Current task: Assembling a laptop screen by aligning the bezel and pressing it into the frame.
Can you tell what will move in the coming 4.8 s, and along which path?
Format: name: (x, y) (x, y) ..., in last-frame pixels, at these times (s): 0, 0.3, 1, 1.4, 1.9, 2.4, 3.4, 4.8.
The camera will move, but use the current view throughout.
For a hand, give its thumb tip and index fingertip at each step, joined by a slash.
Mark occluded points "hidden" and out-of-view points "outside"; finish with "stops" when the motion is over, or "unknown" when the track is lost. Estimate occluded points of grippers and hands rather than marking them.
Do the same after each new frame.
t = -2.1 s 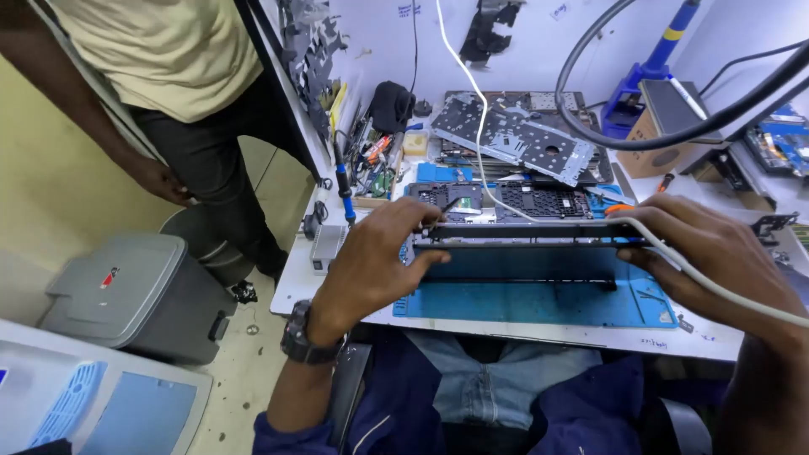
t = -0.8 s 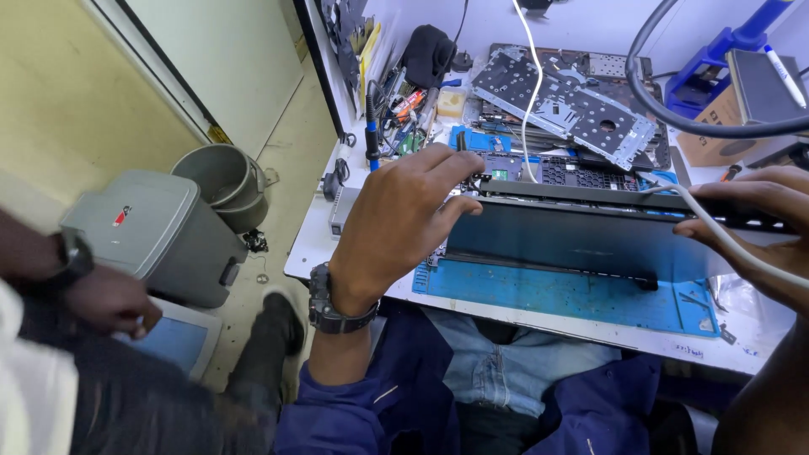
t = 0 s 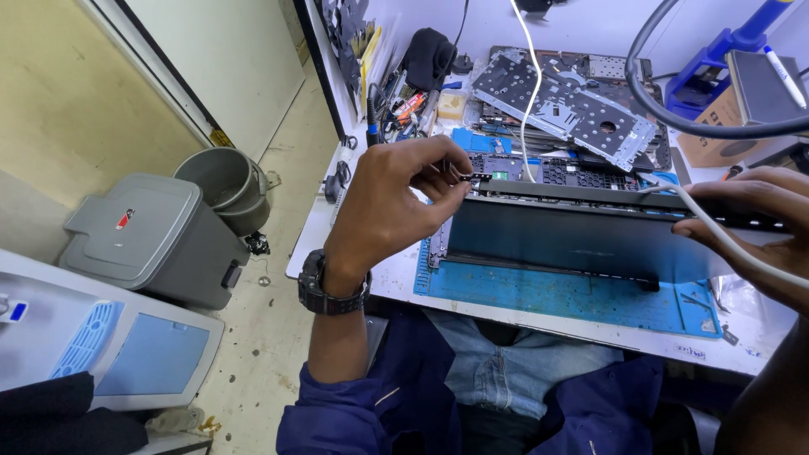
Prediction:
black laptop screen assembly with bezel: (588, 231) (587, 230) (584, 233) (582, 233) (621, 233) (634, 237) (595, 230) (588, 220)
left hand: (468, 187)/(471, 179) (467, 187)/(464, 179) (470, 188)/(488, 177) (473, 191)/(495, 168) (540, 189)/(542, 185) (536, 205)/(543, 183) (808, 201)/(808, 188) outside/(775, 195)
right hand: (679, 235)/(692, 188) (682, 234)/(692, 185) (674, 236)/(673, 189) (658, 239)/(663, 185) (649, 242)/(656, 194) outside outside outside

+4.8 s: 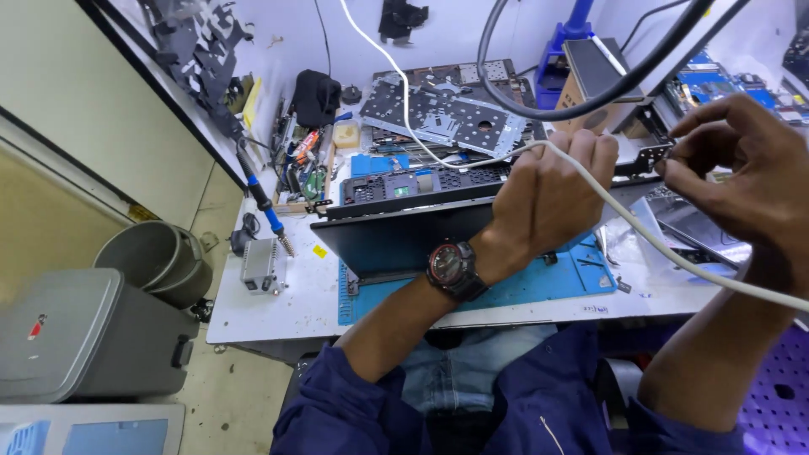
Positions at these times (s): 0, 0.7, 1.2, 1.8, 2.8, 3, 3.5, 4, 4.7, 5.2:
left hand: (602, 149)/(590, 171) (642, 189)/(589, 179) (640, 191)/(592, 183) (608, 164)/(598, 175) (614, 168)/(605, 163) (614, 161)/(604, 154) (616, 156)/(600, 171) (620, 154)/(599, 164) (628, 164)/(595, 176) (630, 168)/(596, 177)
right hand: (662, 171)/(678, 132) (656, 171)/(679, 142) (659, 168)/(665, 162) (656, 174)/(662, 160) (680, 166)/(663, 159) (681, 172)/(662, 166) (671, 171)/(664, 163) (668, 178)/(658, 176) (666, 162)/(664, 167) (659, 176)/(664, 165)

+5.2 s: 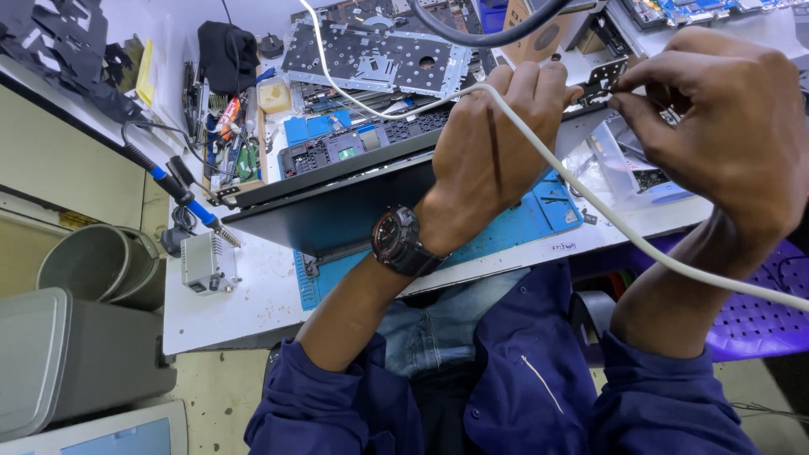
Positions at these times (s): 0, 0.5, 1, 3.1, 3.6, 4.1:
black laptop screen assembly with bezel: (408, 190) (409, 190) (409, 192) hidden (390, 215) (384, 212)
left hand: (578, 90)/(543, 106) (580, 89)/(541, 107) (580, 92)/(541, 109) (409, 234)/(390, 220) (275, 216)/(251, 189) (271, 213)/(253, 195)
right hand: (612, 94)/(617, 80) (615, 92)/(611, 90) (628, 76)/(610, 78) unknown

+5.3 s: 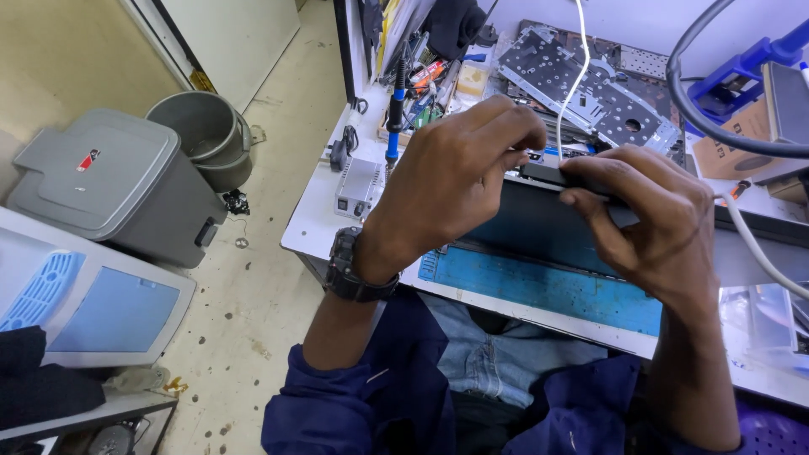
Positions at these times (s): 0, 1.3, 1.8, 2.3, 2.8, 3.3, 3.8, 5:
black laptop screen assembly with bezel: (594, 221) (578, 224) (603, 225) (635, 232) (620, 229) (651, 232) (656, 240) (664, 264)
left hand: (525, 149)/(536, 146) (503, 158)/(573, 108) (525, 190)/(561, 142) (526, 198)/(539, 137) (607, 192)/(655, 165) (678, 219)/(648, 193) (672, 227)/(632, 207) (696, 256)/(669, 229)
right hand: (561, 188)/(564, 168) (548, 195)/(555, 168) (547, 198)/(568, 171) (786, 256)/outside outside outside outside (782, 286)/(802, 257)

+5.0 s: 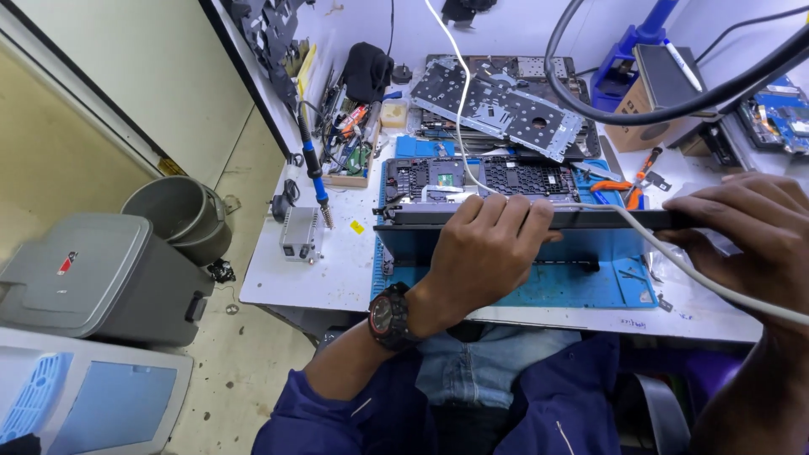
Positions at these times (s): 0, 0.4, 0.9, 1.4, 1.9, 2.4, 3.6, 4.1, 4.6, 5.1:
black laptop screen assembly with bezel: (556, 238) (555, 230) (532, 220) (530, 220) (544, 219) (557, 221) (550, 210) (553, 218) (533, 227) (535, 235)
left hand: (562, 224)/(539, 206) (510, 225)/(517, 183) (443, 192)/(431, 191) (434, 209)/(423, 180) (508, 219)/(491, 170) (539, 200)/(515, 196) (548, 149)/(492, 173) (554, 180)/(496, 194) (721, 224)/(725, 213) (703, 213)/(674, 215)
right hand: (665, 232)/(670, 203) (594, 222)/(594, 201) (592, 201)/(604, 177) (620, 211)/(643, 183) (652, 210)/(662, 184) (648, 214)/(658, 184) (676, 194)/(723, 163) (700, 219)/(771, 175) (702, 214)/(773, 174) (699, 217)/(782, 186)

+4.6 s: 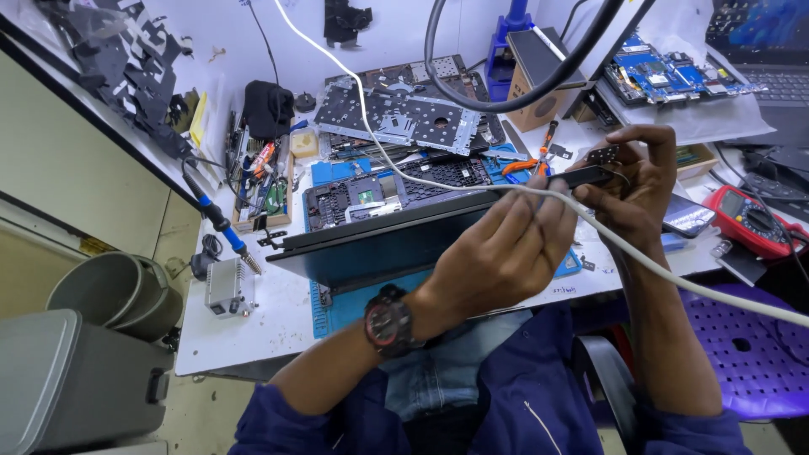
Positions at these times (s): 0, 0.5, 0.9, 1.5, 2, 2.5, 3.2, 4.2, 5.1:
black laptop screen assembly with bezel: (436, 235) (437, 243) (431, 244) (425, 241) (434, 237) (436, 236) (433, 233) (452, 222) (434, 222)
left hand: (572, 203)/(571, 193) (570, 190)/(551, 196) (567, 181)/(537, 179) (511, 212)/(510, 188) (469, 212)/(442, 205) (457, 214)/(440, 198) (384, 207)/(348, 196) (486, 161)/(451, 183) (311, 236)/(320, 219)
right hand: (572, 190)/(619, 142) (569, 194)/(626, 152) (590, 184)/(576, 167) (573, 186)/(569, 168) (475, 211)/(495, 188) (478, 207)/(498, 185) (507, 164)/(543, 179) (521, 130)/(540, 159) (485, 139)/(506, 144)

